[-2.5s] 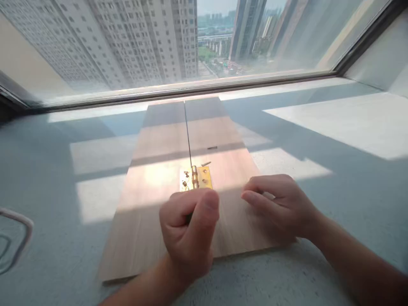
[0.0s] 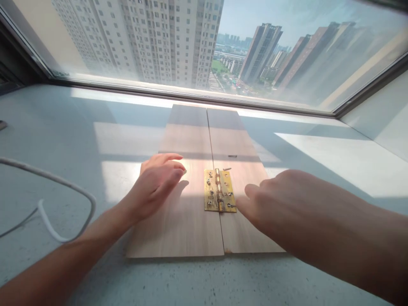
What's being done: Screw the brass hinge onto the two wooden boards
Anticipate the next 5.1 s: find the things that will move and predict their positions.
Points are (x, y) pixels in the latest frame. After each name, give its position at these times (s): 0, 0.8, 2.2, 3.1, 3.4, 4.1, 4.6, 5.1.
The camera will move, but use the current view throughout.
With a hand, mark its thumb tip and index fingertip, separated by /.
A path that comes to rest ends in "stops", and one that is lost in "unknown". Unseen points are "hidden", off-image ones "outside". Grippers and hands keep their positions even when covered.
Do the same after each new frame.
black-handled screwdriver: hidden (233, 206) (249, 205) (237, 206) (237, 205) (240, 205) (235, 206) (238, 205)
silver screw: (231, 206) (220, 205) (226, 206) (229, 206) (229, 206) (228, 206) (230, 206) (232, 205)
left hand: (184, 169)/(189, 176) (167, 175)/(171, 174) (167, 179)/(170, 178) (166, 179)/(169, 179) (165, 179)/(170, 180) stops
right hand: (273, 214)/(269, 230) (255, 212)/(249, 222) (255, 205)/(252, 208) (256, 211)/(257, 222) (253, 209)/(251, 218) (246, 202)/(247, 212) (258, 213)/(254, 226) (261, 206)/(259, 220)

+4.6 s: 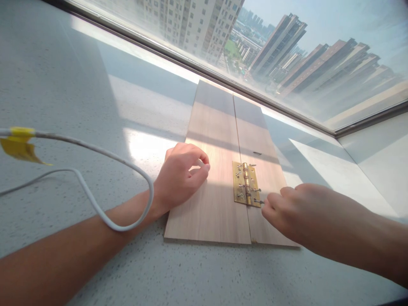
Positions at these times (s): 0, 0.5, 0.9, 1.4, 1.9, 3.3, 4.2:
black-handled screwdriver: (263, 202) (266, 202) (271, 203) (265, 203) (276, 202) (299, 209) (310, 190)
left hand: (205, 164)/(208, 169) (205, 164)/(208, 169) (205, 165)/(207, 169) (205, 165)/(207, 169) (205, 165)/(207, 169) (232, 183)/(234, 180) (293, 198)/(292, 195)
right hand: (291, 214)/(287, 225) (295, 208)/(292, 221) (282, 205)/(288, 217) (294, 212)/(287, 224) (286, 205)/(290, 213) (294, 175)/(275, 178) (364, 148)/(342, 173)

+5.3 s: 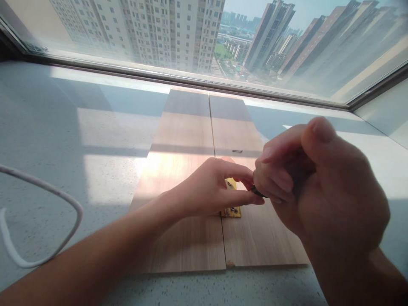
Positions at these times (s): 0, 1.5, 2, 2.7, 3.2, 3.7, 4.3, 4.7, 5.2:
black-handled screwdriver: (259, 192) hidden (246, 196) (251, 190) (238, 189) (229, 193) (239, 192) (234, 193) (230, 193)
left hand: (264, 202)/(262, 198) (256, 196)/(255, 202) (258, 199)/(251, 207) (249, 192)/(253, 199) (197, 138)/(201, 139) stops
right hand: (295, 122)/(267, 160) (282, 153)/(282, 202) (266, 152)/(276, 202) (266, 146)/(264, 182) (290, 149)/(279, 182) (237, 163)/(269, 198) (256, 161)/(255, 198) (239, 181)/(257, 206) (234, 162)/(255, 195)

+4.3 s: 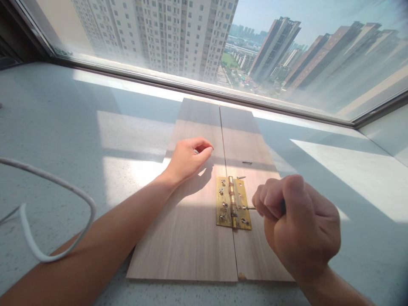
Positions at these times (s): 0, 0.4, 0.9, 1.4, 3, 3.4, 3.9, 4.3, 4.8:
black-handled screwdriver: (263, 208) (257, 208) (251, 208) (260, 203) (265, 202) (247, 204) (258, 204) (256, 204) (254, 204)
right hand: (280, 181)/(277, 214) (269, 200)/(281, 223) (255, 178)/(273, 211) (283, 165)/(294, 203) (273, 172)/(284, 206) (252, 195)/(289, 217) (282, 173)/(292, 212) (282, 199)/(299, 218) (280, 181)/(292, 220)

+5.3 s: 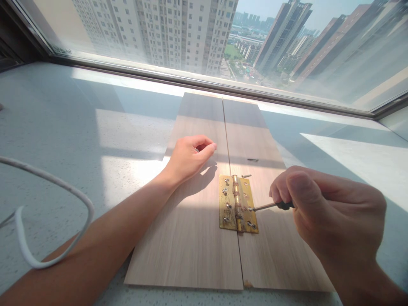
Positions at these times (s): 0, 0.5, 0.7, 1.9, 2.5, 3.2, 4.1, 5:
black-handled screwdriver: (278, 205) (276, 203) (276, 199) (283, 204) (255, 210) hidden (261, 210) (272, 211)
left hand: (214, 146)/(215, 155) (213, 147)/(216, 154) (213, 147)/(216, 154) (193, 131)/(196, 132) (190, 129)/(191, 130) (190, 130)/(191, 133) stops
right hand: (275, 174)/(296, 209) (299, 173)/(289, 206) (293, 159)/(284, 179) (326, 165)/(294, 197) (280, 194)/(303, 223) (296, 189)/(296, 229) (290, 178)/(289, 214) (272, 189)/(273, 215)

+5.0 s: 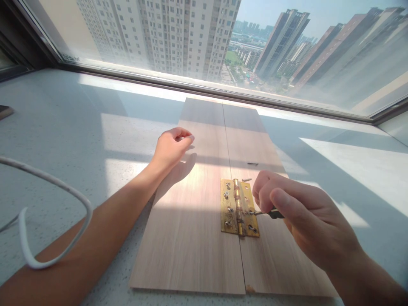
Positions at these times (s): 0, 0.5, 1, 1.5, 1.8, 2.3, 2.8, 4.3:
black-handled screwdriver: (272, 213) (256, 212) hidden hidden hidden (278, 208) hidden (276, 205)
right hand: (271, 192)/(272, 217) (283, 192)/(290, 233) (279, 198)/(288, 220) (277, 196)/(283, 237) (285, 216)/(301, 239) (291, 176)/(280, 203) (272, 196)/(289, 231) (287, 181)/(286, 209)

